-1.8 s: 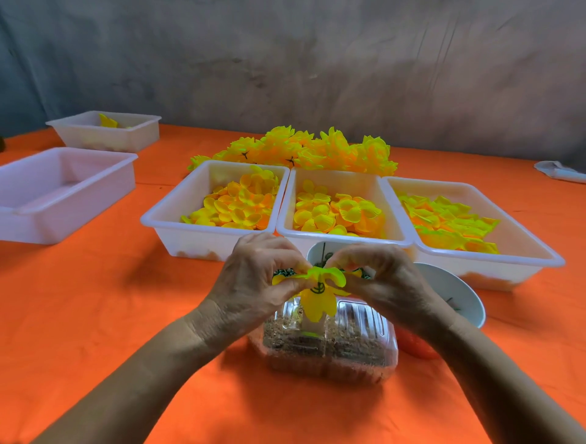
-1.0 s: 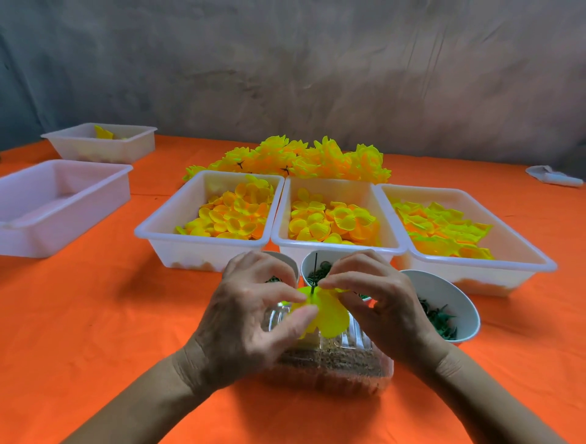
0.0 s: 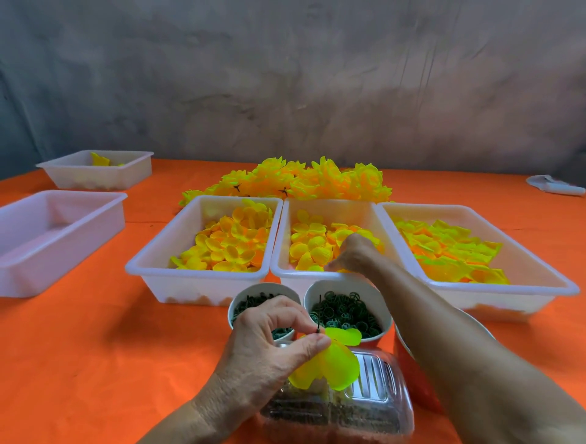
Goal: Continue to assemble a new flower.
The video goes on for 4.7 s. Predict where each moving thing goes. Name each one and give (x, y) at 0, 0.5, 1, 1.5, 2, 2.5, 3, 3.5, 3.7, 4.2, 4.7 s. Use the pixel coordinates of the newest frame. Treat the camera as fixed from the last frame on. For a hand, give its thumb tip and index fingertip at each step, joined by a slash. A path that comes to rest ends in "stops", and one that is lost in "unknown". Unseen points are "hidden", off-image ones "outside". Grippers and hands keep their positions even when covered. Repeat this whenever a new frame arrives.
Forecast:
small yellow petal layer: (327, 360) (327, 361) (327, 364) (323, 368) (322, 396) stops
rounded yellow petal layer: hidden (331, 241) (349, 244) (342, 277) (327, 285) (320, 297) (318, 305) (316, 307) (319, 309) (318, 307) (315, 302)
left hand: (336, 341)/(322, 341) (333, 338)/(322, 338) (327, 341)/(321, 344) (335, 341)/(321, 327) (321, 251)/(321, 264) (320, 277)/(317, 281) (315, 290)/(317, 293) (318, 294)/(316, 289) (319, 297)/(321, 290) (323, 309)/(323, 291) (318, 293)/(319, 288)
right hand: (324, 268)/(344, 264) (341, 242)/(344, 230) (355, 238)/(346, 218) (350, 280)/(334, 231) (331, 281)/(317, 235) (328, 297)/(313, 263) (317, 299)/(311, 271) (318, 301)/(307, 275) (319, 303)/(306, 276) (319, 309)/(303, 277) (320, 308)/(309, 275)

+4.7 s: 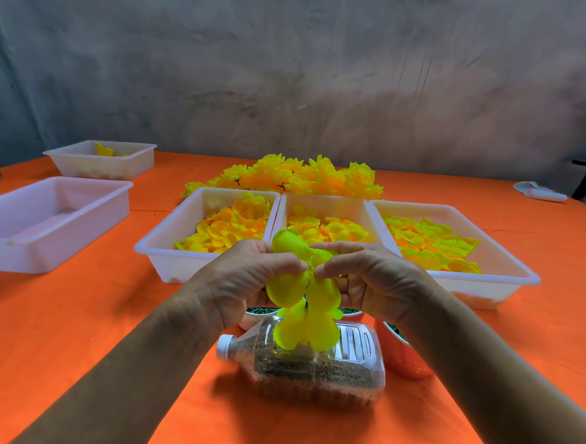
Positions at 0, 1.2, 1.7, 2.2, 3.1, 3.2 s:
rounded yellow petal layer: (305, 274) (306, 285) (312, 298) (310, 306) (308, 313) (308, 313)
left hand: (308, 267)/(309, 263) (304, 272)/(306, 270) (302, 287)/(302, 283) (304, 290)/(299, 294) (298, 309)/(293, 308) (300, 309)/(293, 306)
right hand: (309, 279)/(300, 252) (308, 282)/(301, 261) (308, 281)/(304, 259) (309, 292)/(301, 264) (307, 305)/(306, 277) (306, 304)/(303, 275)

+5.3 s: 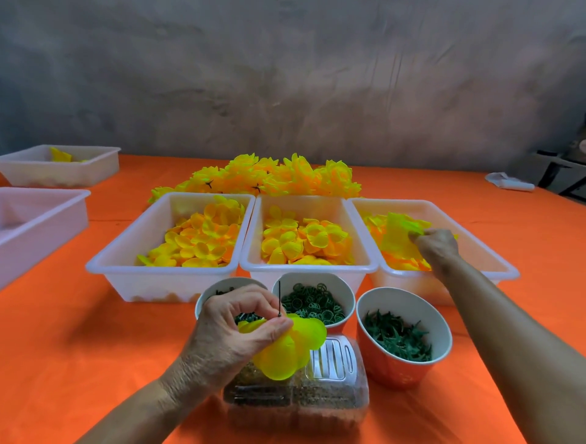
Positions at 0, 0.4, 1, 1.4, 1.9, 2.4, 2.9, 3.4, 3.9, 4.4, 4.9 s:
rounded yellow petal layer: hidden hidden (281, 350) (278, 353) (278, 354) (275, 359) (274, 365) (259, 384) stops
pointed yellow petal layer: (401, 234) (414, 225) (319, 253) (279, 280) (275, 280) (280, 294) (274, 310) (273, 314) (275, 319) (280, 320) (279, 324)
right hand: (410, 235)/(414, 240) (410, 223)/(415, 219) (318, 256)/(316, 252) (280, 290)/(270, 289) (276, 294)/(270, 291) (291, 295)/(275, 282) (285, 309)/(276, 300) (280, 314)/(274, 301) (303, 298)/(288, 305) (312, 285)/(305, 277) (282, 337)/(286, 279)

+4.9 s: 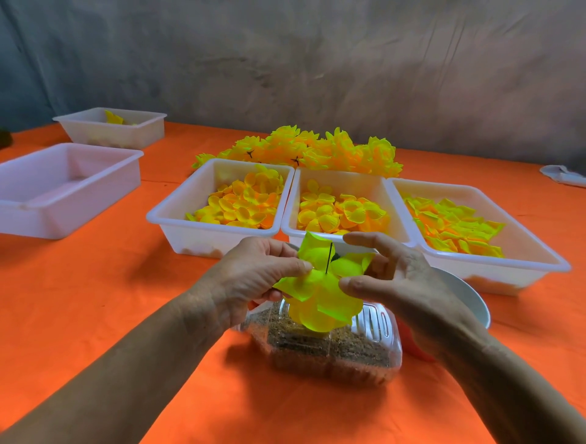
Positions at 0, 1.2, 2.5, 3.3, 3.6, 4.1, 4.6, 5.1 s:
rounded yellow petal layer: (320, 320) (320, 320) (315, 315) (322, 306) (319, 304) (322, 305) (319, 314) (318, 316)
pointed yellow petal layer: (325, 279) (323, 281) (328, 288) (337, 295) stops
pointed yellow petal layer: hidden hidden hidden hidden hidden (445, 210) (474, 179) (352, 211)
left hand: (312, 266)/(307, 266) (319, 271)/(300, 270) (342, 279)/(338, 257) (336, 281)/(326, 281) (334, 282)/(322, 282) (334, 282)/(321, 282) (331, 283)/(323, 280) (337, 283)/(322, 281)
right hand: (330, 289)/(334, 239) (323, 272)/(320, 245) (320, 282)/(328, 254) (432, 240)/(436, 228) (433, 240)/(427, 240) (448, 216)/(462, 216) (463, 185)/(475, 182) (355, 209)/(356, 203)

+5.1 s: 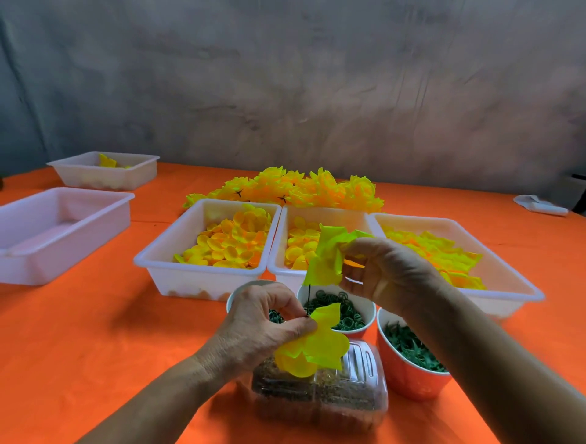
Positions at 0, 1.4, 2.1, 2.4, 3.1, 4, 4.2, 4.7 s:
pointed yellow petal layer: (319, 339) (322, 345) (319, 342) (320, 341) (321, 348) (326, 353) stops
pointed yellow petal layer: (331, 253) (326, 274) (309, 274) (310, 283) (307, 305) (305, 320) (306, 324) (306, 319)
left hand: (319, 325)/(305, 324) (320, 324)/(308, 323) (321, 324)/(308, 321) (320, 323)/(307, 322) (317, 322)/(315, 313) (302, 282)/(295, 288) (311, 281)/(295, 284) (296, 309)/(292, 292)
right hand: (334, 251)/(334, 245) (330, 280)/(329, 271) (315, 291)/(315, 271) (306, 295)/(310, 283) (323, 303)/(308, 300) (317, 312)/(307, 298) (320, 314)/(308, 306) (316, 315)/(308, 313)

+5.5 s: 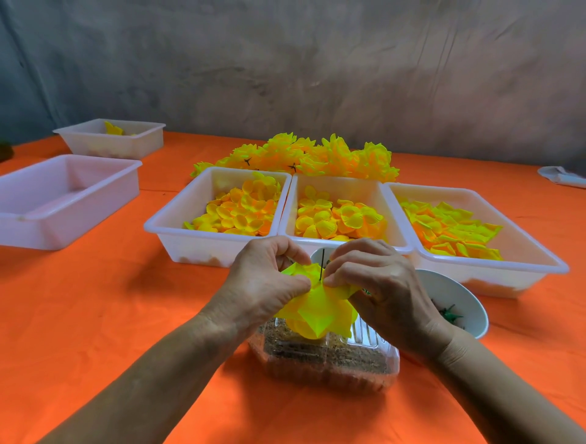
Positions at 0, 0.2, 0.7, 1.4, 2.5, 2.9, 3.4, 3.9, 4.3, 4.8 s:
pointed yellow petal layer: (318, 295) (317, 294) (317, 297) (317, 299) (319, 309) stops
left hand: (306, 284)/(313, 265) (308, 278)/(311, 266) (314, 277)/(313, 268) (310, 283)/(317, 271) (333, 288)/(331, 285) (333, 289)/(328, 285) (333, 288)/(325, 288) (332, 289)/(324, 287) (337, 288)/(326, 286) (341, 290)/(326, 285)
right hand: (334, 276)/(330, 284) (331, 278)/(328, 281) (332, 276)/(327, 282) (325, 278)/(325, 288) (336, 306)/(336, 297) (447, 232)/(442, 226) (436, 229)/(433, 222) (447, 254)/(448, 251) (441, 254)/(440, 249) (470, 241)/(481, 235)

